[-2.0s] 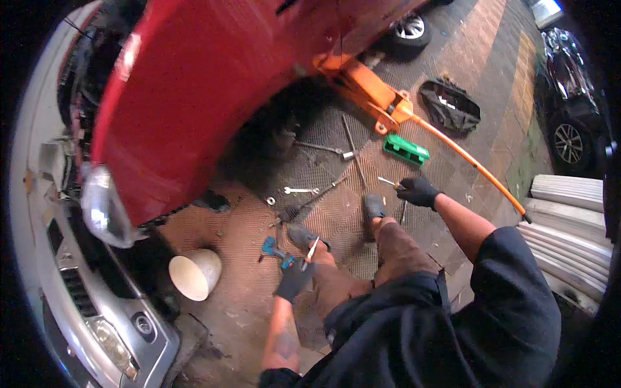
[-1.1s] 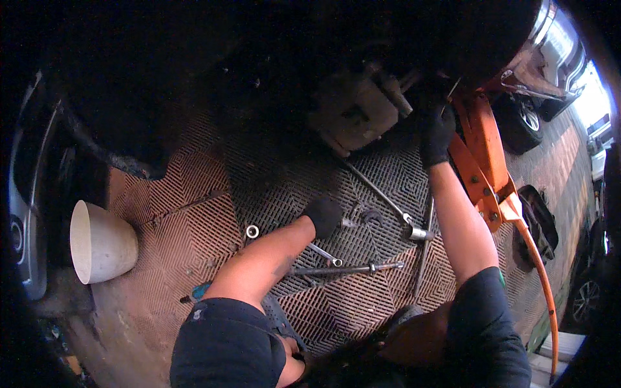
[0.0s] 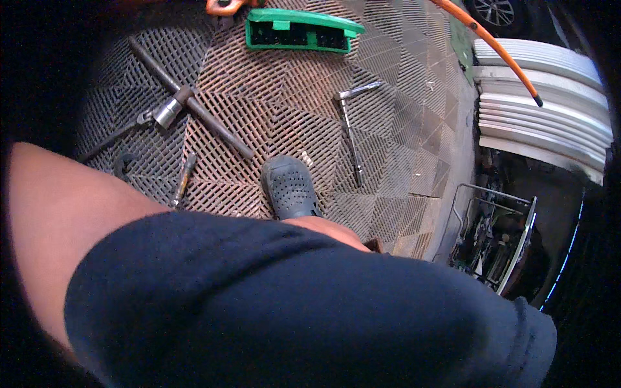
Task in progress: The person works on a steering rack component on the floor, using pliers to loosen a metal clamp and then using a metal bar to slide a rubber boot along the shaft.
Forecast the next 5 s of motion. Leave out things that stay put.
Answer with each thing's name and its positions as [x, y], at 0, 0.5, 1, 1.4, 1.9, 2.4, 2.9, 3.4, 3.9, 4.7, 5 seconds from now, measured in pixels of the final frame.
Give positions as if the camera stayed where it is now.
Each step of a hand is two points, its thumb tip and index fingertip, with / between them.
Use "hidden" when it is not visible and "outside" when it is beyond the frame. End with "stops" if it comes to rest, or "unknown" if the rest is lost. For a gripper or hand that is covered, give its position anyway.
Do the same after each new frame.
yellow and black screwdriver: hidden hidden hidden hidden [208, 213] [190, 194] [201, 173] [116, 275] [126, 206] [160, 170] [141, 165]
orange-handled needle-nose pliers: hidden hidden [104, 229] [104, 229] [104, 229] [104, 229] [104, 229] [102, 230] [134, 210] [176, 170] [191, 136]
metal shaft with rubber boot: [184, 181] [184, 181] [184, 181] [188, 222] [177, 231] [163, 260] stops
left hand: [116, 209]/[113, 199] [126, 226]/[120, 217] [137, 193]/[129, 178] [181, 209]/[172, 196] [188, 218]/[182, 215] [185, 204]/[158, 187] [203, 190]/[192, 163] [127, 266]/[123, 264] [156, 211]/[136, 199] [183, 175]/[183, 160] [161, 161]/[170, 145]

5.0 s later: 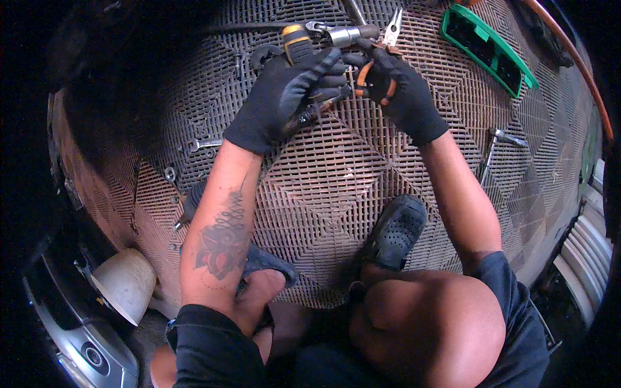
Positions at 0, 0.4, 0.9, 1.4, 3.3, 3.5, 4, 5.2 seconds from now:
yellow and black screwdriver: [299, 50] [327, 64] [332, 71] [325, 85] [312, 69] [281, 67] [227, 119] [255, 143]
orange-handled needle-nose pliers: [384, 56] [384, 53] [364, 58] [416, 56] [327, 64] [409, 38] [339, 48] [281, 67]
left hand: [327, 60]/[344, 54] [346, 82]/[335, 71] [348, 89]/[342, 68] [336, 101]/[334, 76] [329, 86]/[329, 73] [300, 79]/[300, 73] [231, 101]/[251, 102] [275, 127]/[275, 119]
right hand: [375, 85]/[357, 52] [377, 71]/[370, 55] [360, 88]/[363, 35] [384, 64]/[401, 23] [349, 74]/[348, 45] [378, 46]/[391, 8] [345, 72]/[346, 33] [307, 92]/[292, 40]

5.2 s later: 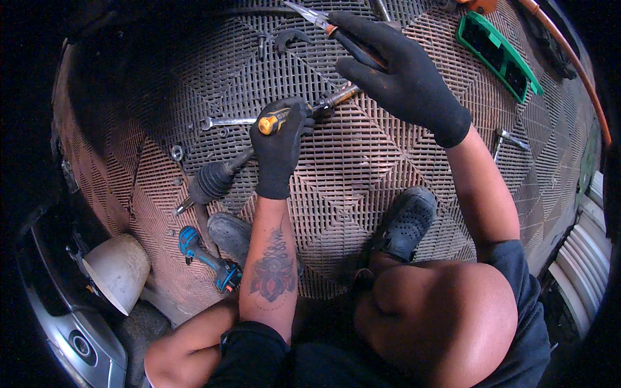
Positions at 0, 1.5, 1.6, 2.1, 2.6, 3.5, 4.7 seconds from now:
yellow and black screwdriver: [276, 122] [263, 127] [264, 126] [270, 130] [276, 133] [266, 122] [263, 119]
orange-handled needle-nose pliers: [337, 35] [207, 101] [203, 96] [186, 99] [169, 102] [212, 104] [214, 66]
left hand: [298, 108]/[298, 100] [289, 125]/[293, 115] [287, 120]/[293, 114] [289, 121]/[285, 108] [303, 125]/[311, 122] [300, 117]/[294, 99] [293, 107]/[293, 98]
right hand: [344, 70]/[336, 20] [286, 118]/[246, 85] [275, 112]/[238, 83] [282, 130]/[272, 113] [273, 113]/[257, 93] [292, 124]/[275, 92] [278, 79]/[247, 49]

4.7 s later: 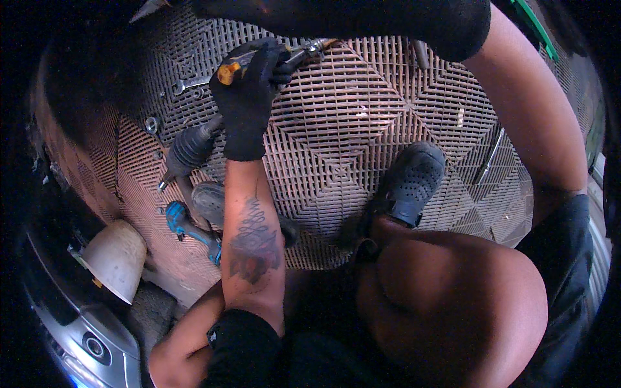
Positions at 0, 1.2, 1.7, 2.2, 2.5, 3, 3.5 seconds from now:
yellow and black screwdriver: [238, 70] [233, 36] outside outside outside outside outside
left hand: [272, 53]/[272, 42] [275, 42]/[281, 27] [279, 17]/[278, 8] outside outside outside outside
right hand: [238, 7]/outside outside outside outside outside outside outside

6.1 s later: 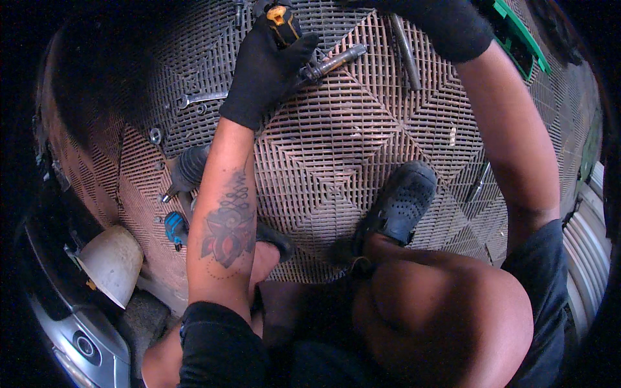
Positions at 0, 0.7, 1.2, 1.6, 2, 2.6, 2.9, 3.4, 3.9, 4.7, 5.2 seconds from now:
yellow and black screwdriver: [284, 27] [305, 21] [311, 35] [307, 43] [301, 45] [308, 56] [314, 57] [274, 49] [296, 94] [290, 85] [291, 80]
orange-handled needle-nose pliers: hidden hidden hidden hidden hidden hidden hidden hidden outside [375, 135] [375, 135]
metal shaft with rubber boot: [301, 81] [301, 81] [301, 81] [301, 81] [301, 81] [301, 81] [301, 81] [301, 81] [271, 124] [277, 111] [267, 117]
left hand: [307, 46]/[299, 41] [325, 39]/[305, 16] [333, 52]/[306, 30] [330, 57]/[308, 37] [331, 57]/[306, 40] [334, 67]/[309, 51] [338, 70]/[320, 53] [300, 60]/[297, 57] [314, 114]/[283, 100] [315, 102]/[299, 97] [301, 106]/[285, 90]

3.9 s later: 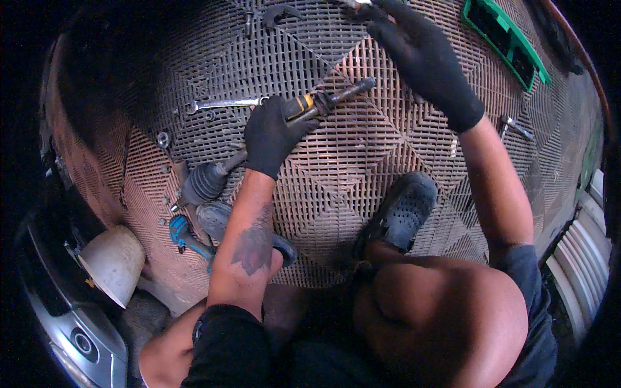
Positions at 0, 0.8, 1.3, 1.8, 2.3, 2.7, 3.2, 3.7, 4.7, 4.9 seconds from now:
yellow and black screwdriver: [296, 107] [290, 99] [291, 93] [290, 104] [300, 104] [278, 80] [354, 105] [384, 128] [358, 107] [358, 107]
orange-handled needle-nose pliers: [363, 6] [372, 147] stops
metal shaft with rubber boot: [272, 136] [278, 123] [268, 128] [258, 135] [262, 133] [270, 126] stops
left hand: [313, 126]/[283, 112] [314, 115]/[299, 110] [301, 118]/[285, 102] [305, 114]/[284, 107] [311, 115]/[288, 106] [295, 90]/[283, 84] [330, 118]/[317, 77] [311, 122]/[292, 108] [308, 122]/[287, 122] [305, 124]/[284, 127]
right hand: [372, 30]/[366, 2] [328, 105]/[304, 77] [320, 97]/[319, 88] [306, 87]/[319, 85] [314, 85]/[326, 79] [352, 64]/[352, 56] [371, 114]/[367, 95] [399, 130]/[401, 115] [368, 117]/[368, 105] [372, 119]/[368, 105]

